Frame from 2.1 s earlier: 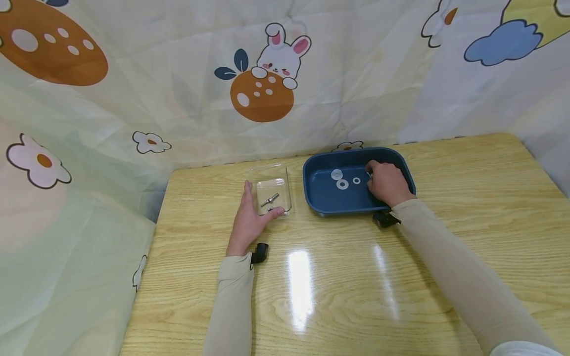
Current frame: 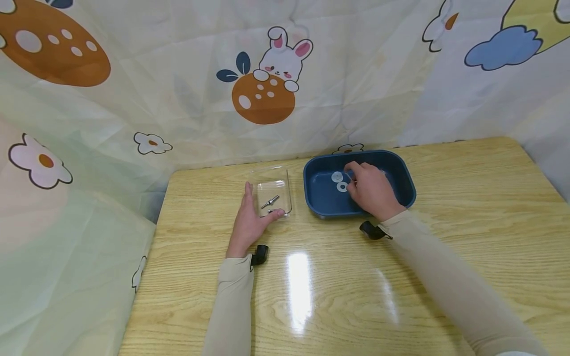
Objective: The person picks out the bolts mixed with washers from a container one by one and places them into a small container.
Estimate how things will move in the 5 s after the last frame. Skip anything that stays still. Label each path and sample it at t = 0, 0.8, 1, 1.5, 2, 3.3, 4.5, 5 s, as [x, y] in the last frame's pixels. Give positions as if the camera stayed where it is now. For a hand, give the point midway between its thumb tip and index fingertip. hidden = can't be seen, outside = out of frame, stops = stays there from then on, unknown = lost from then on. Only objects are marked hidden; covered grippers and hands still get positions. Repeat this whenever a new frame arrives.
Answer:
slim metal bolt: [348, 176] [333, 179] [329, 181] [318, 183] [307, 186] [288, 190] [280, 193] [279, 207]
right hand: [351, 176] [335, 181] [330, 181] [320, 185] [308, 187] [288, 191] stops

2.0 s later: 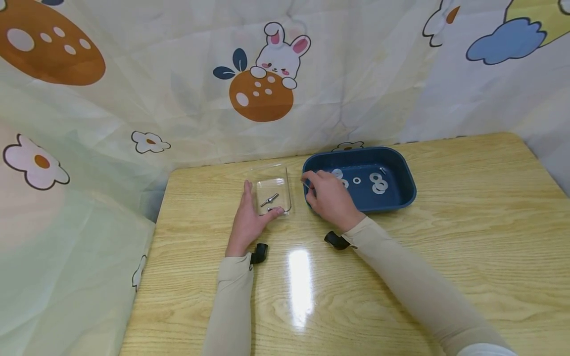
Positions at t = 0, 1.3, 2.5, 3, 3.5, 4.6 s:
slim metal bolt: [306, 184] [287, 189] [279, 191] [278, 205] stops
right hand: [307, 186] [287, 190] [282, 193] [283, 190] [294, 185] [329, 177]

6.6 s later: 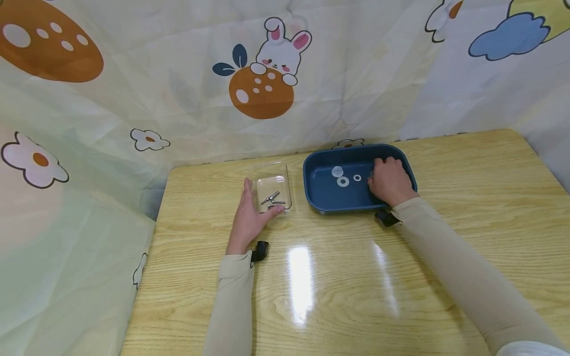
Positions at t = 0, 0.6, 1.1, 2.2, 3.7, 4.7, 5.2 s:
short metal bolt: hidden hidden hidden [368, 172] [339, 175] [301, 183] [287, 187]
right hand: [380, 170] [384, 173] [384, 174] [373, 171] [340, 177] [301, 184] [288, 190]

